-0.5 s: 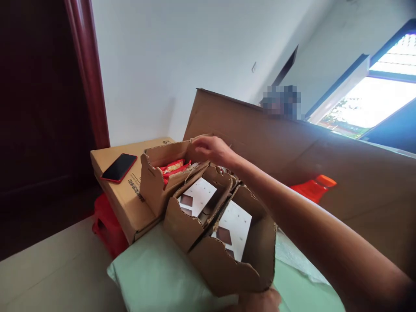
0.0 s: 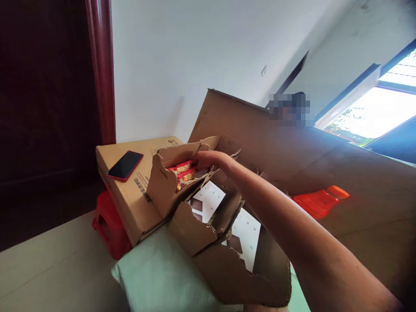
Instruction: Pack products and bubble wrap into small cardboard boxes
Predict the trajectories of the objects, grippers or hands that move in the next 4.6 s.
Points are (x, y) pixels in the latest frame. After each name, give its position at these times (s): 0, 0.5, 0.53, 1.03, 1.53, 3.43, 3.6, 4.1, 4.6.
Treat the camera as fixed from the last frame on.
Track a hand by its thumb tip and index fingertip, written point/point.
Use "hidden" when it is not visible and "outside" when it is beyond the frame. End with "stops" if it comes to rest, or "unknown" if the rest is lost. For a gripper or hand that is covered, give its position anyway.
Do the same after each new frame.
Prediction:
rolled bubble wrap strip: hidden (238, 159) (253, 162) (398, 308) (360, 306) stops
curled bubble wrap strip: hidden hidden hidden hidden hidden (243, 137) (290, 153) (363, 259) (348, 267)
right hand: (197, 168)/(194, 166) (261, 160)/(251, 153) (280, 168)/(271, 160) outside outside/(373, 301) (246, 144)/(240, 139) (300, 169)/(290, 158) (365, 283)/(355, 275) (344, 276)/(330, 271)

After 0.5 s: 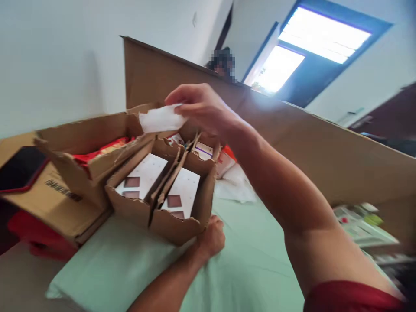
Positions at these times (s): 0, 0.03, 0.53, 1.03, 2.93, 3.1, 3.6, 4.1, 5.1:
cardboard box with white product carton: (184, 198) (184, 198) (184, 198) (184, 198) (184, 198) (184, 198) (184, 198) (184, 198) (190, 204)
rolled bubble wrap strip: (161, 119) (175, 118) (279, 190) (265, 198) stops
curled bubble wrap strip: hidden hidden hidden hidden (168, 95) (203, 101) (262, 171) (257, 179) (274, 186)
right hand: (177, 112)/(165, 107) (193, 116)/(184, 111) (289, 194)/(287, 192) (273, 195)/(269, 192) (175, 103)/(170, 98) (215, 115)/(209, 108) (264, 185)/(260, 182) (256, 186)/(250, 186) (243, 241)/(240, 230)

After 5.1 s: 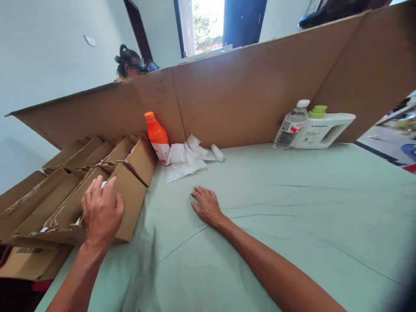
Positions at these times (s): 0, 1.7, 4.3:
cardboard box with white product carton: (107, 204) (191, 204) (219, 208)
left hand: (118, 192)/(114, 178) (172, 227)/(166, 215) (180, 229)/(174, 216)
right hand: (193, 203)/(189, 195) (229, 211)/(220, 204) (186, 146)/(183, 146)

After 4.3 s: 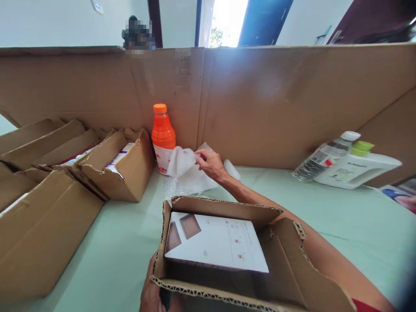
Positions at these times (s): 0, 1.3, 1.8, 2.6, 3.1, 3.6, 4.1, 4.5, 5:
cardboard box with white product carton: (234, 256) (208, 258) (201, 228) (201, 228) (215, 221) (218, 218) stops
folded bubble wrap sheet: (182, 162) outside outside (322, 290) (317, 277) (317, 277) (301, 266) outside outside
left hand: (176, 281)/(166, 255) (170, 286)/(160, 286) (167, 278)/(151, 236) (168, 279)/(159, 243) (182, 258)/(168, 224) (180, 245)/(167, 220) (178, 269)/(169, 237) outside outside
right hand: (196, 158)/(192, 156) outside/(269, 294) (281, 299)/(264, 263) outside (247, 262)/(240, 234) (289, 291)/(273, 262) outside outside outside

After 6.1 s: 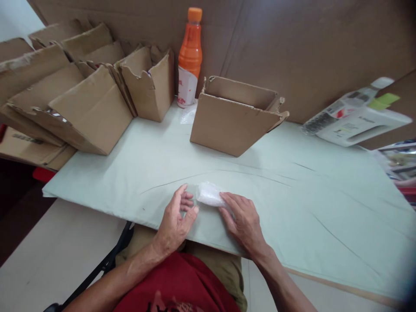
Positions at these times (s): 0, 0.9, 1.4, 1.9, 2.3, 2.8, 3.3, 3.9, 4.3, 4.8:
cardboard box with white product carton: (234, 117) (234, 117) (245, 130) (249, 174) (248, 171) (257, 173) (269, 166) (332, 211) outside outside
folded bubble wrap sheet: (209, 194) (234, 203) (264, 217) (275, 197) (285, 178) (286, 164) (301, 158) (342, 218) hidden hidden
left hand: (198, 206)/(189, 185) (212, 180)/(215, 160) (230, 124)/(244, 120) (232, 184)/(253, 188) (231, 182)/(252, 186) (204, 189)/(223, 172) (223, 181)/(215, 161) (250, 196)/(241, 185) (280, 208)/(281, 183) (270, 207)/(280, 193)
right hand: (222, 207)/(216, 194) (247, 205)/(236, 199) (286, 219)/(271, 210) unknown

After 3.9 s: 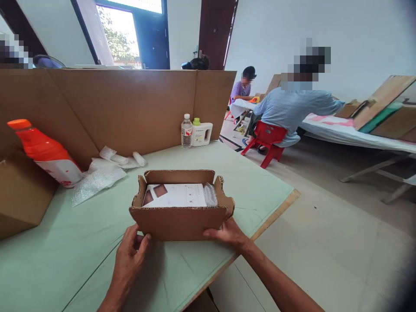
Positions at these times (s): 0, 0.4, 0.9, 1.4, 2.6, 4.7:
cardboard box with white product carton: (180, 208) (222, 164) (225, 138) (199, 142) stops
cardboard box with purple tissue packs: (16, 195) (16, 195) (16, 195) (16, 195) (16, 195) (120, 232)
left hand: (151, 231)/(148, 224) (187, 215)/(179, 195) (184, 219)/(184, 202) (183, 218)/(181, 197) unknown
right hand: (204, 231)/(208, 195) (227, 179)/(246, 163) (223, 154)/(242, 145) (200, 192)/(200, 182) (139, 252)/(129, 242) (173, 186)/(168, 181)

